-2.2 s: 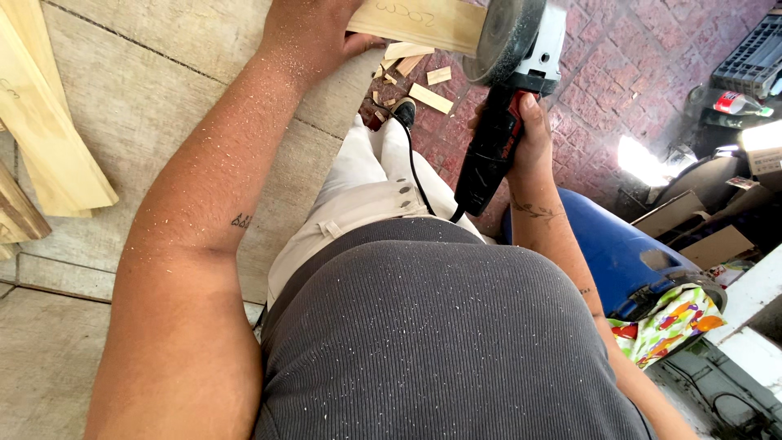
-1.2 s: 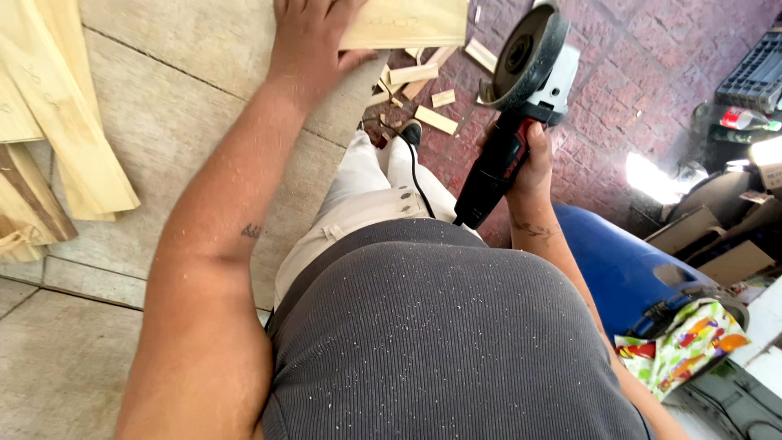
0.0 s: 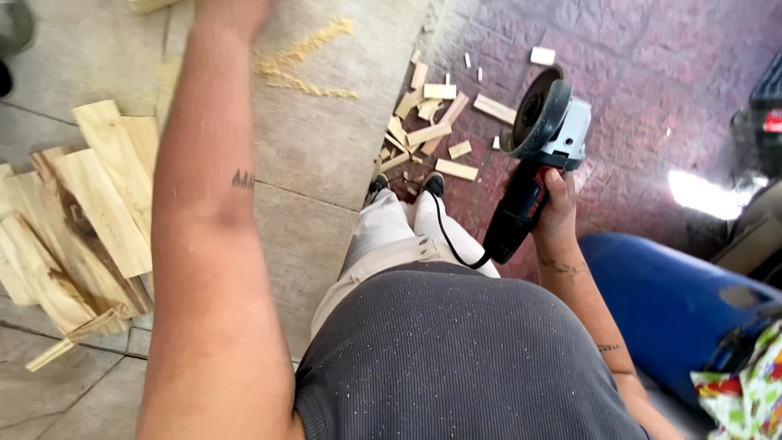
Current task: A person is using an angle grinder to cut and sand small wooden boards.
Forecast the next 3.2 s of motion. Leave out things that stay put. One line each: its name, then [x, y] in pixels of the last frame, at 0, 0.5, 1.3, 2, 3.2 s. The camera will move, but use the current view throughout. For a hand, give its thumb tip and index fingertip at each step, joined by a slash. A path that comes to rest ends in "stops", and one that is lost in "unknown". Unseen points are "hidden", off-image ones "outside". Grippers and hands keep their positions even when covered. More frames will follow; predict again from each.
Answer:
right hand: [549, 170]/[532, 162] [571, 186]/[559, 167] [558, 203]/[539, 200] [555, 196]/[534, 194] [546, 193]/[526, 196]

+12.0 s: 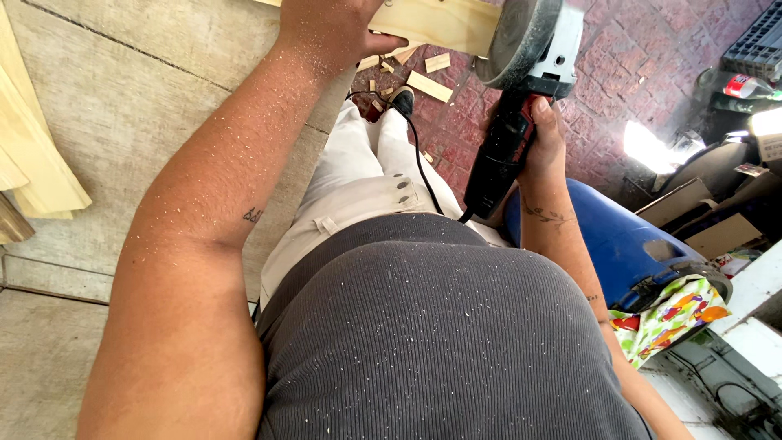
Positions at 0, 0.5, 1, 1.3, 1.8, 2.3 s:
long pine board marked 15cm and 30cm: hidden hidden [241, 8] outside outside outside
right hand: [538, 101]/[512, 98] [545, 116]/[516, 110] [589, 112]/[554, 106] [613, 107]/[572, 110] [613, 104]/[582, 100] [615, 132]/[590, 119]

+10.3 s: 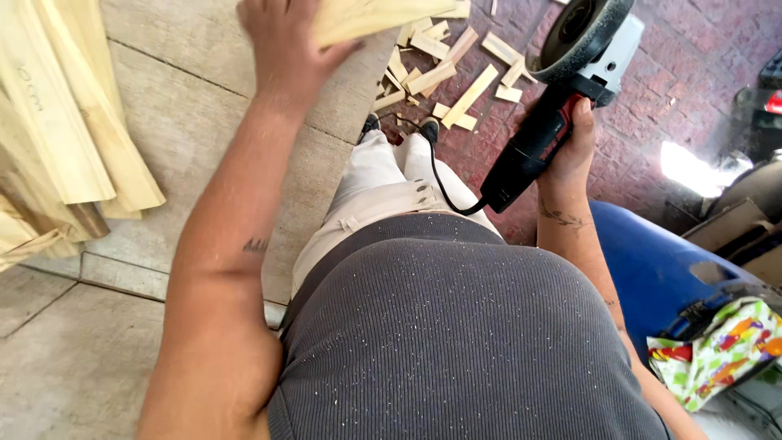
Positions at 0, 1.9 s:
right hand: [583, 103]/[543, 100] [621, 88]/[608, 82]

